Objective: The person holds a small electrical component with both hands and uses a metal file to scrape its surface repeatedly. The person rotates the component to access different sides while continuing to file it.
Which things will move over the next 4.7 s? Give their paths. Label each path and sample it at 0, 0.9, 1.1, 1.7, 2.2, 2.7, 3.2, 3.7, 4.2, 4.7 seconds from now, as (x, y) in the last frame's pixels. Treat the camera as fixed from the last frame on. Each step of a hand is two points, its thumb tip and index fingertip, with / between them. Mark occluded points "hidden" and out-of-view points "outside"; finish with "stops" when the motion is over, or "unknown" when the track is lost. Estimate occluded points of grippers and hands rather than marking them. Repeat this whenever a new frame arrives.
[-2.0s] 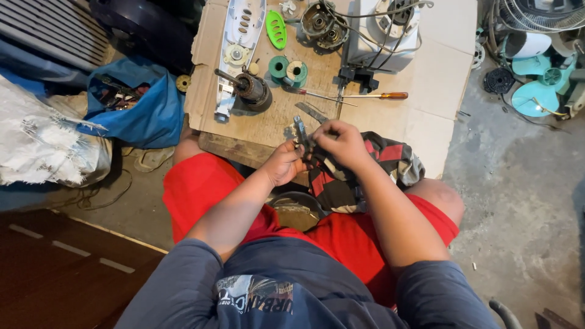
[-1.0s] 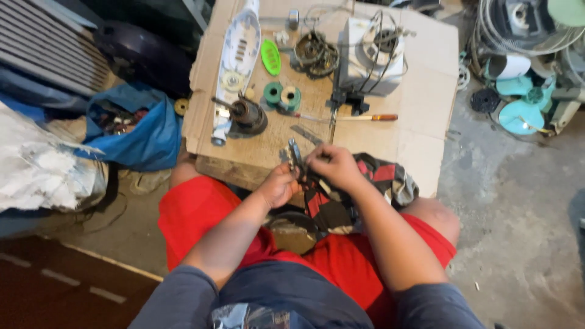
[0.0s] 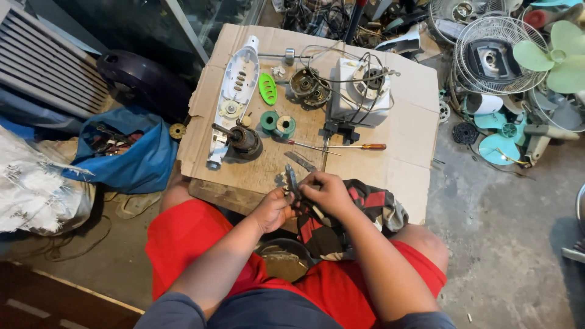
right hand: (304, 190)/(304, 187) (308, 186)/(306, 183) (309, 183)/(309, 179) (305, 188)/(309, 184) (306, 186)/(306, 182) (307, 187)/(308, 183) (309, 185)/(310, 181) (306, 186)/(308, 182) (312, 179)/(313, 176) (307, 186)/(310, 182)

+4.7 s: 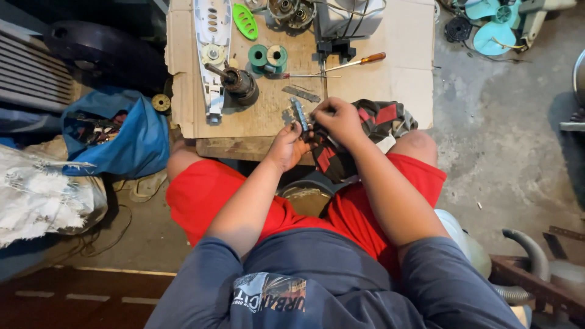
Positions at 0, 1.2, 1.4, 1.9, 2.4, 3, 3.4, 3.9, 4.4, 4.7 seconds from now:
right hand: (315, 117)/(318, 112) (321, 120)/(322, 109) (318, 122)/(320, 109) (319, 123)/(321, 111) (318, 123)/(321, 109) (321, 121)/(325, 105) (321, 117)/(325, 104) (321, 116)/(326, 102) (318, 118)/(322, 102) (315, 123)/(318, 106)

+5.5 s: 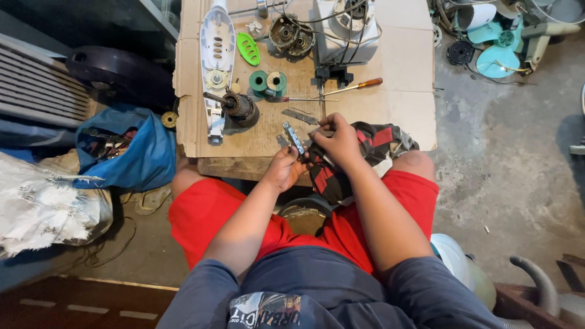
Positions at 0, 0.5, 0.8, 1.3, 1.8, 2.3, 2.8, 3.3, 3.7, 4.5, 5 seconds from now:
right hand: (315, 136)/(320, 124) (313, 137)/(319, 124) (309, 143)/(311, 128) (308, 145)/(310, 127) (306, 150)/(308, 133) (306, 147)/(307, 129) (309, 142)/(310, 126) (308, 144)/(310, 130) (307, 144)/(309, 128) (309, 143)/(312, 127) (310, 140)/(313, 123)

